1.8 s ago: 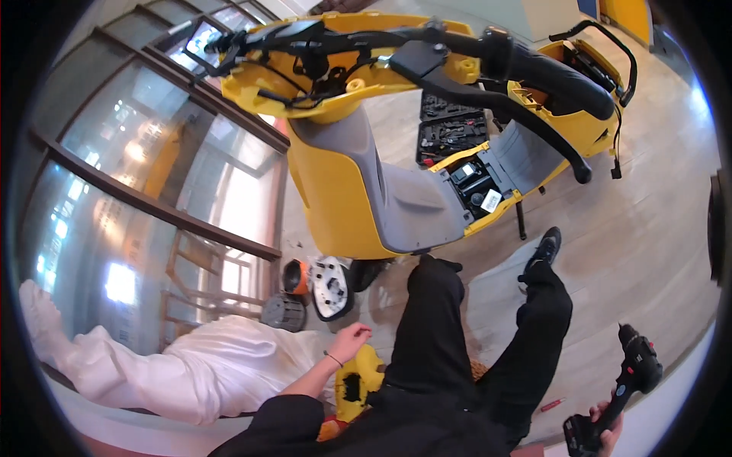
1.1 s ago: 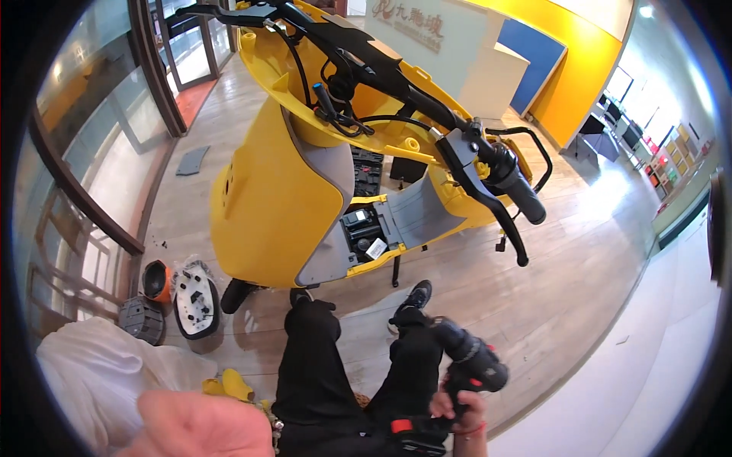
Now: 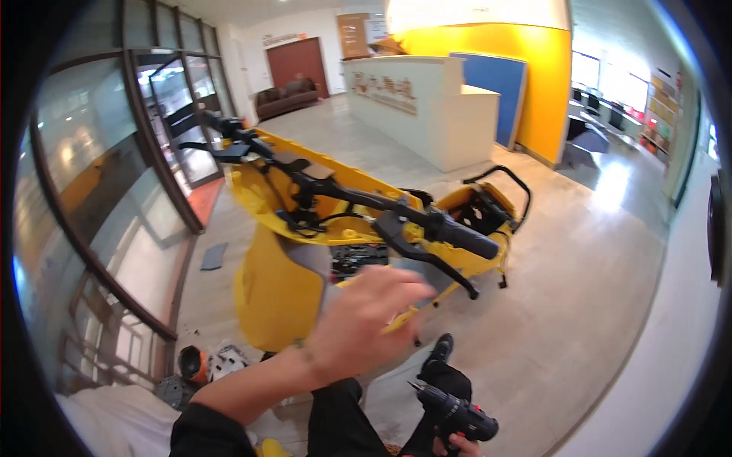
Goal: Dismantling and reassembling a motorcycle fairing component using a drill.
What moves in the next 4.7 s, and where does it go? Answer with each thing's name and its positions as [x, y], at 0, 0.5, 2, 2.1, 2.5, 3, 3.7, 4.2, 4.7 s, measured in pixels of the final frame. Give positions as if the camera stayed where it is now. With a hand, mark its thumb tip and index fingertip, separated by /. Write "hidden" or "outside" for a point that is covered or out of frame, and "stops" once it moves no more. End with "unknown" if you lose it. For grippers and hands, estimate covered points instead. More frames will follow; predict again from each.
black cordless drill: [462, 418] [464, 417] [486, 407] [481, 411] [477, 422] [476, 416] [553, 320] [628, 262] [642, 210]
scooter handlebar with yellow fairing: [320, 189] [318, 188] [311, 193] [318, 195] [320, 194] [309, 195] [287, 228] [308, 245] [317, 235]
left hand: [416, 315]/[430, 293] [503, 282]/[496, 258] [490, 303]/[490, 283] [493, 305]/[492, 282] [497, 305]/[493, 286] [490, 311]/[492, 281] [492, 320]/[496, 300] [347, 329]/[355, 336] [333, 277]/[346, 279]
right hand: [452, 437]/[454, 442] [458, 445]/[451, 439] [478, 433]/[475, 430] [480, 434]/[476, 432] [463, 439]/[468, 447] [465, 432]/[471, 442] [549, 334]/[535, 344] [633, 276]/[611, 295] [644, 226]/[621, 243]

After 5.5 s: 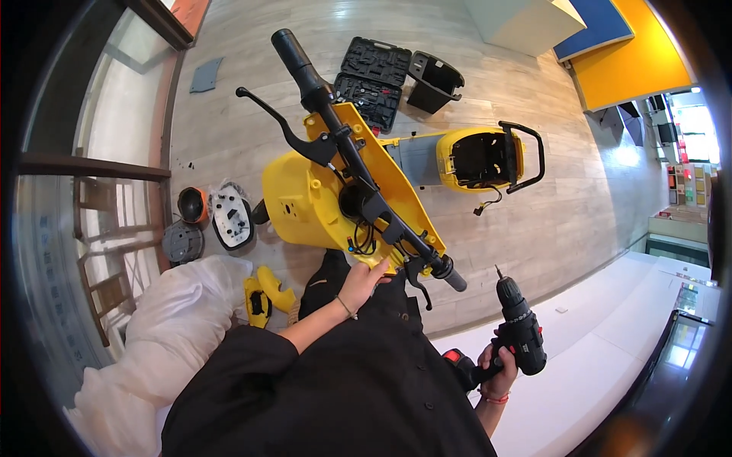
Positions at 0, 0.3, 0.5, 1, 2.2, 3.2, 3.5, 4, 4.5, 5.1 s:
black cordless drill: [520, 337] [509, 342] [499, 345] [511, 307] [525, 294] [515, 296] [505, 302] [491, 318] [481, 331] [477, 332]
scooter handlebar with yellow fairing: [368, 190] [372, 194] [368, 198] [354, 205] [345, 214] [339, 213] [350, 203] [367, 194] [370, 190] [358, 193]
left hand: [385, 262]/[391, 265] [351, 258]/[357, 260] [322, 225]/[326, 217] [312, 200]/[312, 193] [306, 202]/[301, 184] [314, 204]/[306, 194] [320, 197]/[314, 187] [330, 201]/[329, 197] [332, 215]/[333, 220] [372, 261]/[377, 269]
right hand: [503, 348]/[497, 331] [490, 353]/[486, 334] [480, 353]/[478, 336] [497, 319]/[490, 305] [511, 306]/[503, 294] [501, 306]/[492, 295] [489, 314]/[482, 300] [472, 329]/[467, 311] [460, 341]/[458, 323] [460, 339]/[456, 323]

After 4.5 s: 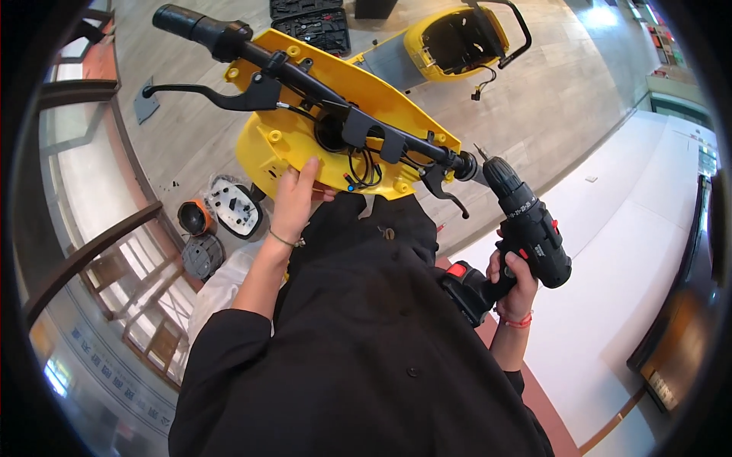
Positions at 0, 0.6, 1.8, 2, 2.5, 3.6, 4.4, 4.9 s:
black cordless drill: [531, 234] [525, 234] [539, 216] [537, 217] [534, 220] [540, 223] [525, 219] [508, 160]
scooter handlebar with yellow fairing: [349, 115] [339, 124] [332, 134] [336, 133] [334, 127] [353, 112] [345, 128] [326, 155]
left hand: [317, 162]/[321, 165] [383, 192]/[393, 197] [379, 204]/[383, 211] [383, 204]/[387, 212] [385, 202]/[389, 214] [329, 165]/[327, 152] [315, 174]/[308, 170] [307, 184]/[303, 180]
right hand: [512, 252]/[502, 230] [510, 248]/[499, 230] [525, 229]/[519, 231] [523, 230]/[517, 233] [519, 235]/[507, 222] [521, 249]/[515, 226] [505, 239]/[500, 226] [500, 185]/[499, 168]

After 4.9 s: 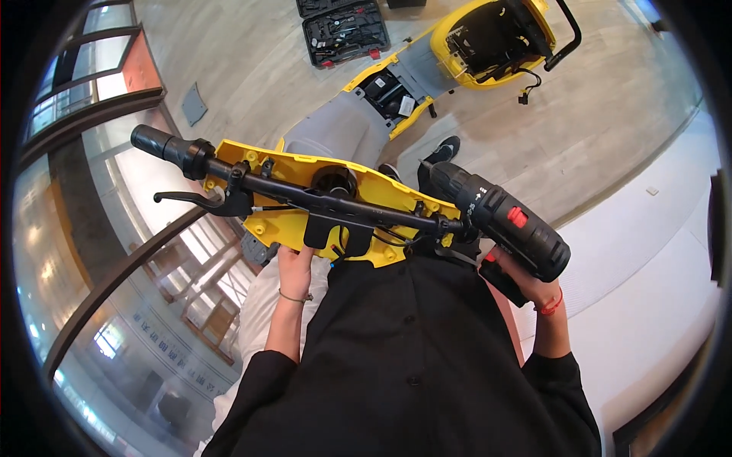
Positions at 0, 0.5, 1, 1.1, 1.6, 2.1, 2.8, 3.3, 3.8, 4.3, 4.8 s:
black cordless drill: [512, 227] [518, 221] [514, 221] [517, 221] [528, 228] [512, 276] [507, 308] [549, 273] [546, 260] [549, 269] [544, 274]
scooter handlebar with yellow fairing: [332, 206] [332, 206] [327, 208] [328, 206] [335, 196] [347, 178] [341, 178] [330, 188] [330, 190] [337, 181] [341, 175]
left hand: [312, 237]/[312, 231] [312, 239]/[311, 234] [304, 236]/[304, 229] [305, 237]/[305, 228] [317, 235]/[319, 228] [319, 224]/[322, 216] [329, 227]/[333, 227] [317, 230]/[317, 220] [316, 235]/[318, 226] [328, 235]/[339, 238] [335, 235]/[346, 235]
right hand: [496, 257]/[500, 236] [501, 251]/[502, 230] [497, 251]/[499, 236] [501, 250]/[503, 237] [509, 255]/[506, 253] [485, 295]/[485, 283] [478, 321]/[485, 313] [523, 292]/[523, 286] [524, 282]/[526, 277] [527, 291]/[525, 284] [521, 297]/[522, 285]

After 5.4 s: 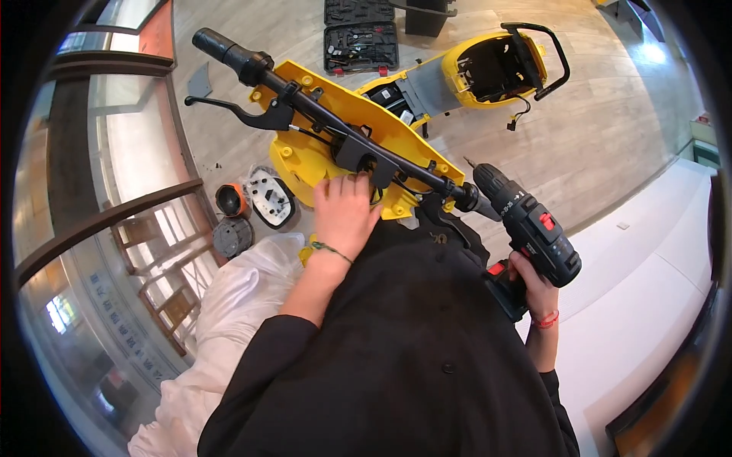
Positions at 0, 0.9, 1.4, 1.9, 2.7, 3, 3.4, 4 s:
black cordless drill: [534, 234] [533, 228] [535, 231] [532, 233] [535, 234] [534, 228] [548, 249] [497, 226]
scooter handlebar with yellow fairing: [360, 138] [360, 145] [360, 145] [361, 141] [357, 145] [364, 145] [344, 135] [344, 135]
left hand: [374, 203]/[364, 175] [293, 183]/[289, 186] [270, 137]/[279, 127] [279, 136]/[284, 133] [270, 133]/[274, 131] [263, 161]/[282, 151] [358, 218]/[365, 217] [370, 206]/[365, 196]
right hand: [517, 256]/[515, 252] [516, 249]/[515, 250] [517, 254]/[516, 249] [513, 255]/[513, 247] [513, 253]/[517, 247] [514, 250]/[516, 245] [532, 284]/[531, 252] [481, 279]/[479, 233]

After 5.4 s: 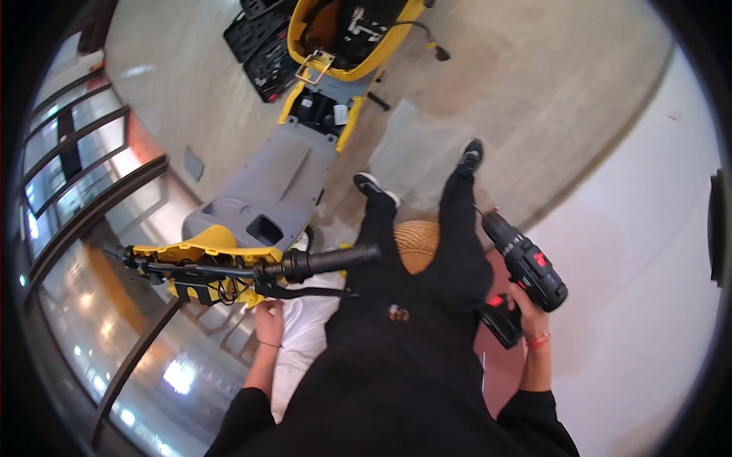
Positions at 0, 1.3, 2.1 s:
black cordless drill: [528, 267] [497, 233] [408, 174]
scooter handlebar with yellow fairing: [204, 270] [183, 287] [157, 311]
left hand: [277, 303]/[272, 301] [291, 369]/[290, 372] [278, 378]/[274, 383]
right hand: [513, 286]/[511, 281] [494, 249]/[494, 242] [406, 189]/[400, 187]

